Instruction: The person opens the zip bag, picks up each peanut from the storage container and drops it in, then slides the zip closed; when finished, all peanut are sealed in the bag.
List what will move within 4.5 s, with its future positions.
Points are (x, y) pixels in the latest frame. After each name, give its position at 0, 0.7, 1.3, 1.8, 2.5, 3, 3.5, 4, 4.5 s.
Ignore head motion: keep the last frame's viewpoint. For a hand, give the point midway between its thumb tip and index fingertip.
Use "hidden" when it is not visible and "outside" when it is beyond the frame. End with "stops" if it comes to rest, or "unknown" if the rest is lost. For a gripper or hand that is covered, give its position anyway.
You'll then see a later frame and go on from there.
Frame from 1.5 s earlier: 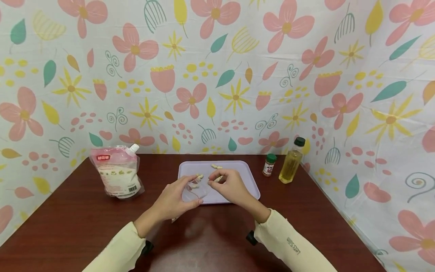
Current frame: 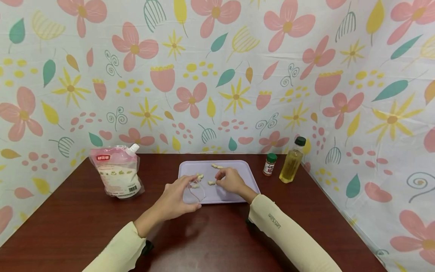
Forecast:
right hand: (223, 181) (221, 184) (220, 186) (221, 186) (219, 182) (215, 185) (213, 186) (214, 184) (219, 180)

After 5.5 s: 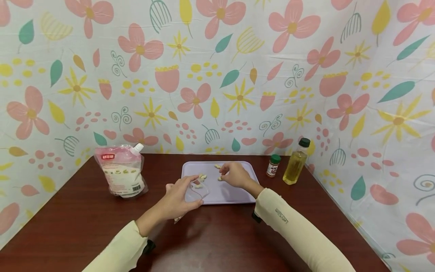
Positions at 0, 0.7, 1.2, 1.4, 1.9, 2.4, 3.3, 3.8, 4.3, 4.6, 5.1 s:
peanut in shell: (222, 179) (222, 179) (222, 179) (221, 177) (224, 177) (225, 174) (220, 179) (214, 183) (208, 185) (209, 188) hidden
right hand: (228, 176) (227, 177) (229, 180) (228, 179) (231, 179) (232, 177) (228, 180) (223, 183) (216, 185) stops

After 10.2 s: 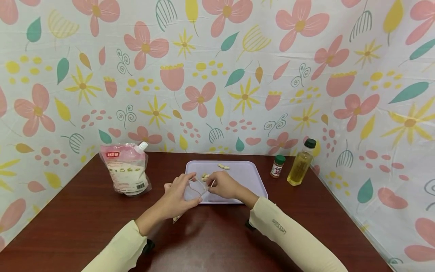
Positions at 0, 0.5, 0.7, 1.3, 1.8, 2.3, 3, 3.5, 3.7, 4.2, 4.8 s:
clear zip bag: (191, 194) (192, 195) (193, 195) (195, 195) (195, 195) (193, 194) (185, 190) (188, 186) (189, 186) (187, 185) (187, 184)
peanut in shell: (207, 184) (210, 177) (211, 174) (206, 177) (205, 179) hidden hidden hidden hidden hidden hidden
left hand: (207, 186) (208, 186) (209, 186) (210, 186) (211, 185) (209, 186) (200, 179) (202, 177) (205, 180) (201, 177) (200, 176)
right hand: (214, 188) (218, 178) (218, 175) (212, 177) (214, 177) (215, 178) (217, 180) (215, 173) (215, 174) (214, 175) (216, 179)

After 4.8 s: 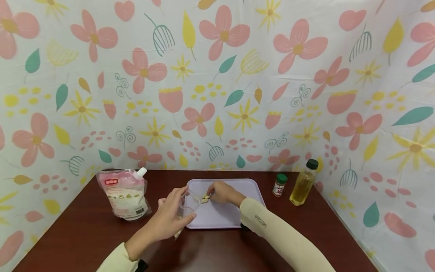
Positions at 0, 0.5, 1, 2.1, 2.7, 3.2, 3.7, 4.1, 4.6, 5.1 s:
peanut in shell: (207, 197) (209, 198) (210, 193) (207, 194) (199, 200) (197, 201) hidden hidden hidden hidden
right hand: (216, 198) (219, 199) (218, 195) (215, 197) (206, 202) (203, 203) (206, 196) (209, 192) (211, 192) (213, 197)

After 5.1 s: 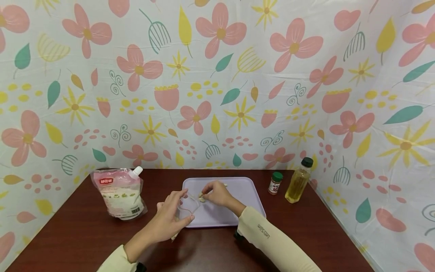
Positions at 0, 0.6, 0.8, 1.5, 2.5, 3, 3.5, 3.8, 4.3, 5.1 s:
right hand: (210, 196) (209, 201) (209, 201) (210, 198) (210, 196) (203, 201) (201, 201) (202, 199) (203, 191) (200, 193)

